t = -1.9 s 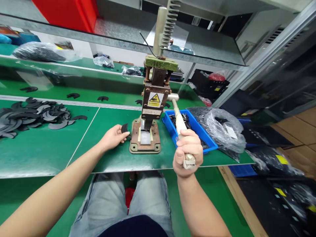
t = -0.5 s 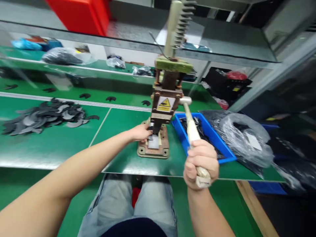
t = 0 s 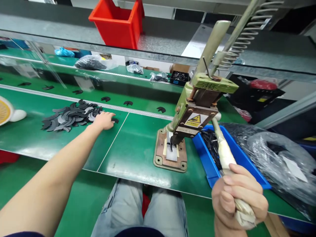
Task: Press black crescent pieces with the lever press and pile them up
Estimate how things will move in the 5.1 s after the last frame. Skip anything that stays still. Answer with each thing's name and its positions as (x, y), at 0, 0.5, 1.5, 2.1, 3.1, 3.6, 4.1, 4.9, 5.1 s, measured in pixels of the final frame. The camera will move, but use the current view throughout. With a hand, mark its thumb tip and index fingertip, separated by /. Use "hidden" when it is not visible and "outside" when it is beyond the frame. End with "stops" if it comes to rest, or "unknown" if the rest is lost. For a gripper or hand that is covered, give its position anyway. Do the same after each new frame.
tape-wrapped press lever: (227, 158) (227, 162) (226, 159) (227, 160) (226, 159) outside stops
black crescent piece: (171, 144) (171, 144) (171, 144) (171, 144) (171, 144) (166, 150) (166, 172) (173, 176) (175, 182)
grey-black crescent piece: (115, 120) (133, 124) (165, 141) (168, 144) (167, 145) (158, 154) (156, 182) (170, 187) (167, 192)
left hand: (117, 123)/(117, 118) (130, 126)/(132, 125) (169, 143)/(162, 143) (171, 143)/(162, 142) (170, 144)/(165, 144) (165, 147)/(156, 149) (165, 166)/(155, 167) (170, 167)/(157, 170) (176, 175)/(170, 175)
right hand: (225, 189)/(228, 194) (226, 190)/(228, 194) (225, 193)/(226, 195) (226, 195)/(226, 194) (227, 193)/(227, 194) (241, 149)/(248, 138) (163, 167)/(163, 168) (173, 177)/(170, 174) (179, 183)/(176, 179)

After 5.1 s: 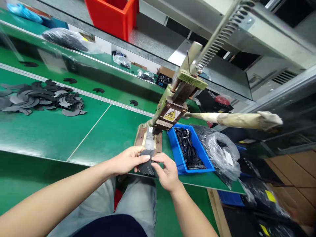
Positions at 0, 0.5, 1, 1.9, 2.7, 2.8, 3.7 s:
black crescent piece: (150, 163) (183, 126) hidden hidden hidden hidden hidden
grey-black crescent piece: (144, 163) (180, 128) hidden hidden hidden hidden hidden
thin black plastic strip: hidden hidden hidden hidden (186, 136) (179, 146) (143, 144)
left hand: (152, 157)/(147, 159) (128, 152)/(124, 157) (129, 156)/(126, 160) (129, 158)/(126, 159) (129, 156)/(126, 158) (132, 157)/(129, 157) (141, 146)/(142, 146)
right hand: (153, 164)/(151, 161) (186, 125)/(184, 127) (190, 123)/(189, 123) (177, 134)/(179, 131) (186, 138)/(185, 136) (180, 147)/(179, 144) (180, 150)/(189, 137)

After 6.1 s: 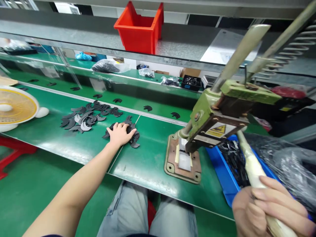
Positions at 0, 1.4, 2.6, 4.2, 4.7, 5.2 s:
tape-wrapped press lever: (254, 170) (263, 181) (267, 186) hidden hidden (253, 173)
small heap of black crescents: (125, 132) (139, 139) (135, 138) stops
grey-black crescent piece: hidden hidden hidden hidden (145, 136) (159, 148)
left hand: (135, 130)/(129, 126) (137, 162)/(135, 160) (188, 154)/(179, 153) (146, 147)/(143, 140) (147, 142)/(145, 144) (165, 150)/(161, 149)
right hand: (252, 201)/(263, 210) (251, 207)/(261, 210) (255, 213)/(261, 215) unknown

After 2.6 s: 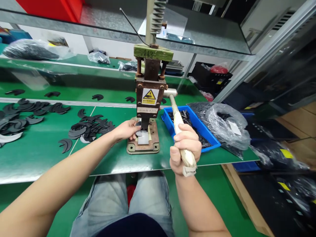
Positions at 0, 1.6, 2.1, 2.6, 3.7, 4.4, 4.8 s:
tape-wrapped press lever: (179, 125) hidden hidden (176, 120) (178, 124) (178, 123) (218, 74)
grey-black crescent piece: hidden hidden (100, 122) (115, 130) (135, 127) (136, 128) (133, 132)
left hand: (145, 128)/(138, 129) (104, 133)/(100, 128) (102, 128)/(102, 131) (122, 130)/(118, 130) (141, 127)/(134, 129) (141, 129)/(137, 129) (140, 128)/(132, 132)

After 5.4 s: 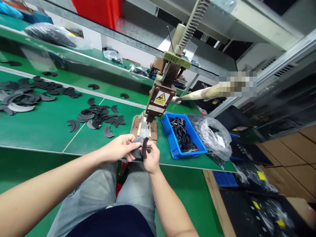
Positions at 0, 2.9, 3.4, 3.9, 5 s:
left hand: (145, 144)/(135, 147) (106, 163)/(107, 162) (71, 189)/(77, 190) (68, 195)/(76, 192) (20, 108)/outside

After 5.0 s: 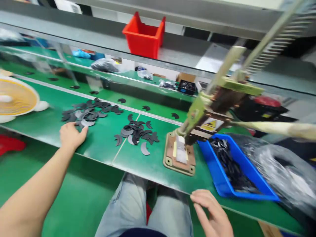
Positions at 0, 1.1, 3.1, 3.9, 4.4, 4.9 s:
small heap of black crescents: (137, 132) (137, 132) (137, 132) (137, 132) (137, 132) (151, 136)
large heap of black crescents: (88, 113) (93, 111) (138, 125) (139, 131) (142, 132) (137, 133)
left hand: (91, 126)/(80, 123) (93, 109)/(90, 109) (113, 101)/(104, 99) (134, 125)/(130, 122) (151, 118)/(147, 113) (158, 126)/(155, 120)
right hand: (199, 210)/(194, 202) (119, 172)/(112, 162) (130, 160)/(133, 141) (129, 158)/(134, 141) (131, 157)/(136, 142) (131, 160)/(136, 144)

